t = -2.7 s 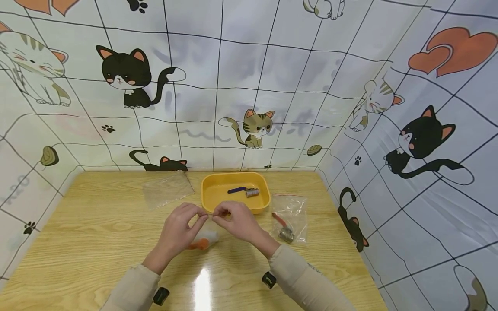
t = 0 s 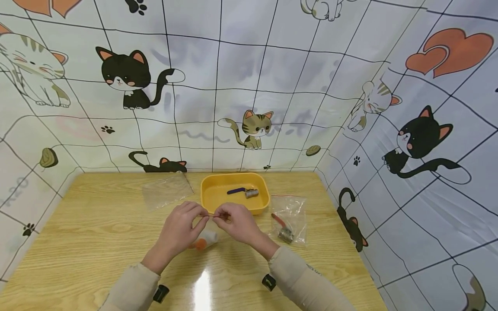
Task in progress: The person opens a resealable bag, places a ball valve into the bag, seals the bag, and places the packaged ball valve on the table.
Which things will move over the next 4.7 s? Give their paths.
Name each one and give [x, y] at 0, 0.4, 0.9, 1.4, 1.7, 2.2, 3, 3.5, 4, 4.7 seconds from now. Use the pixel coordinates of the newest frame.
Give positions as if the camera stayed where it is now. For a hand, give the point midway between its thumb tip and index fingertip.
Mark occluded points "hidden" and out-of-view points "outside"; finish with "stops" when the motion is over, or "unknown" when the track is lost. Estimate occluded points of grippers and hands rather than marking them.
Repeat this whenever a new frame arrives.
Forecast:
right hand: [216, 219] [216, 219] [218, 219] [217, 220] [220, 220] [220, 219] [225, 219] [226, 219] [228, 219] [230, 220]

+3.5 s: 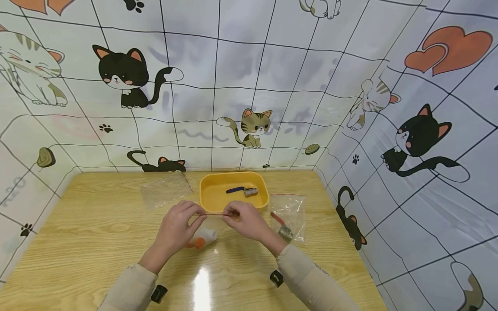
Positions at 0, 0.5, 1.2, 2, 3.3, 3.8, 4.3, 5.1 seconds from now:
left hand: [209, 218] [209, 218] [208, 218] [208, 218] [203, 221] stops

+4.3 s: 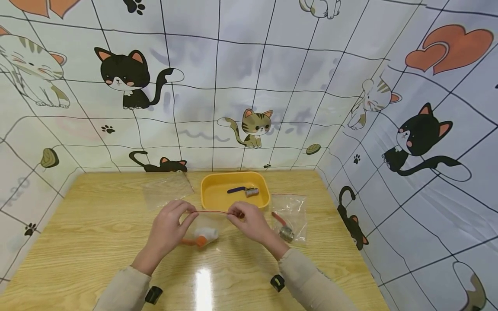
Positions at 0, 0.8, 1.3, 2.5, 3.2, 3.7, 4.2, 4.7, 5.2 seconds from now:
clear zip bag holding a white ball valve with orange handle: [208, 232] [209, 233] [212, 233] [224, 233] [238, 240] [258, 243] stops
right hand: [230, 217] [231, 216] [228, 223] [232, 222] [246, 227] [265, 231] [269, 231] [272, 229] [274, 219]

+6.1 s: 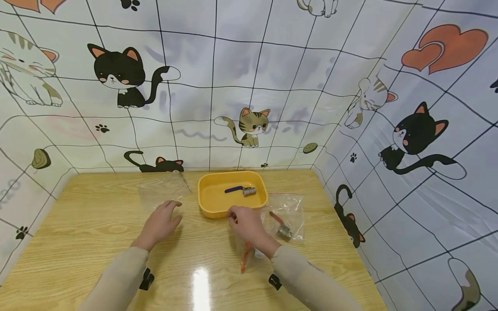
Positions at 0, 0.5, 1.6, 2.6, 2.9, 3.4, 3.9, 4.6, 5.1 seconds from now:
empty clear zip bag: [163, 189] [165, 190] [163, 199] [163, 204] [163, 205] [171, 209] [171, 218] stops
left hand: [183, 210] [180, 207] [178, 213] [184, 220] [182, 220] [186, 221] [194, 226] stops
right hand: [230, 219] [215, 222] [203, 232] [203, 233] [203, 234] [196, 230] stops

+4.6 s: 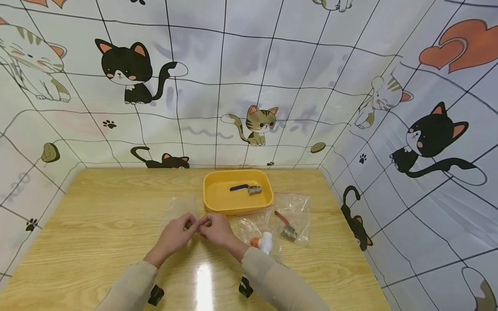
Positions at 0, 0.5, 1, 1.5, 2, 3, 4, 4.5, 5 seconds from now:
empty clear zip bag: [181, 216] [179, 215] [179, 214] [185, 222] [190, 224] [194, 228] [193, 224] stops
metal ball valve with blue handle: [250, 189] [250, 189] [250, 189] [250, 189] [250, 189] [250, 189] [244, 188] [247, 188] [237, 196]
left hand: [201, 226] [199, 227] [199, 228] [200, 234] [200, 234] [200, 224] [198, 217] stops
right hand: [200, 227] [200, 225] [199, 224] [206, 212] [210, 207] [207, 211] [245, 189] [252, 190] [239, 196]

